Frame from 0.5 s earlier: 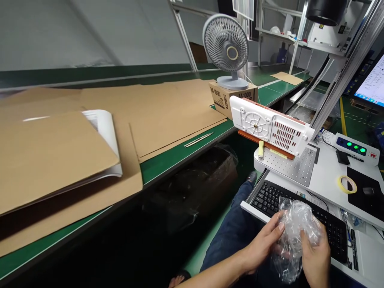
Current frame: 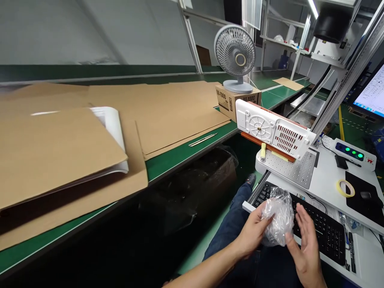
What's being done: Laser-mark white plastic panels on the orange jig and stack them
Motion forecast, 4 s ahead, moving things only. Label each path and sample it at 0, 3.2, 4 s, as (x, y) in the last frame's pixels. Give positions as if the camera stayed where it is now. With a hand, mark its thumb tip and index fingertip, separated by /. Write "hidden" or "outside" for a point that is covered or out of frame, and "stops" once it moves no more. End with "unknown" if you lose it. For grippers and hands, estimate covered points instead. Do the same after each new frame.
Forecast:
clear plastic bag: (277, 218) (295, 165) (294, 163)
right hand: (287, 233)/(300, 207) (294, 149)/(300, 152) (295, 148)/(299, 151)

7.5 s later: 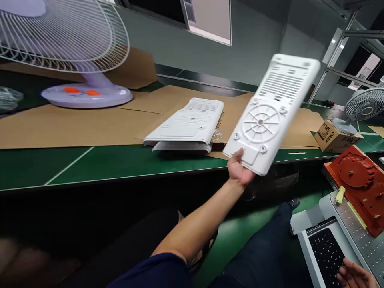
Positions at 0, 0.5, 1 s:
white vented plastic panel: (270, 112) (244, 122) (252, 129)
left hand: (244, 148)/(249, 139) (241, 129)/(239, 126) (264, 161)/(261, 161)

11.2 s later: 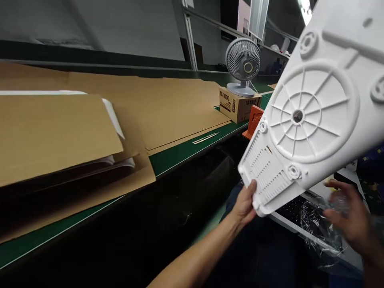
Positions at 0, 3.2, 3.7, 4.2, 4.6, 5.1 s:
white vented plastic panel: (312, 108) (288, 208) (280, 169) (272, 139) (273, 132) (273, 133)
clear plastic bag: (321, 228) hidden hidden (334, 190) (326, 185) (322, 184)
left hand: (255, 178)/(265, 171) (234, 175)/(227, 172) (231, 158)/(214, 152) (244, 124)/(236, 115) (248, 120)/(241, 111) (249, 121)/(243, 112)

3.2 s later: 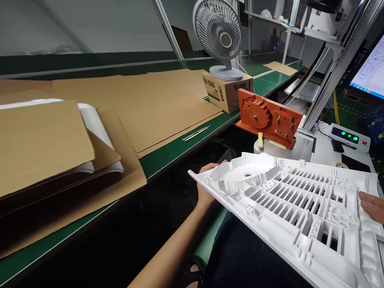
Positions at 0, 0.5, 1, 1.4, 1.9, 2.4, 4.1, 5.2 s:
white vented plastic panel: (288, 200) (273, 160) (266, 124) (267, 116) (268, 117) (267, 117) (270, 119) (270, 119)
clear plastic bag: hidden hidden (341, 178) (332, 173) (328, 171) (327, 178) hidden (312, 226)
left hand: (222, 170)/(217, 167) (218, 152)/(199, 147) (232, 111)/(222, 101) (237, 105)/(229, 96) (239, 106)/(232, 96) (238, 109)/(226, 101) (318, 223)/(312, 204) (307, 280)/(316, 248)

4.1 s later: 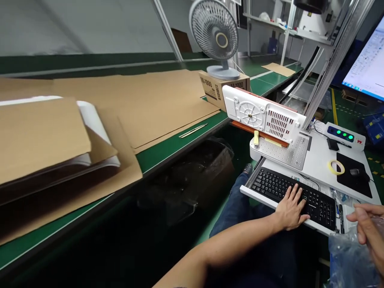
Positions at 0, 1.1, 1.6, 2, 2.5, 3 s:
clear plastic bag: hidden (301, 218) (296, 204) (285, 202) (282, 193) (303, 199)
left hand: (311, 218)/(306, 200) (295, 270)/(307, 242) (280, 195)/(285, 188) (281, 207)/(281, 201) (271, 195)/(272, 192) (284, 228)/(292, 207)

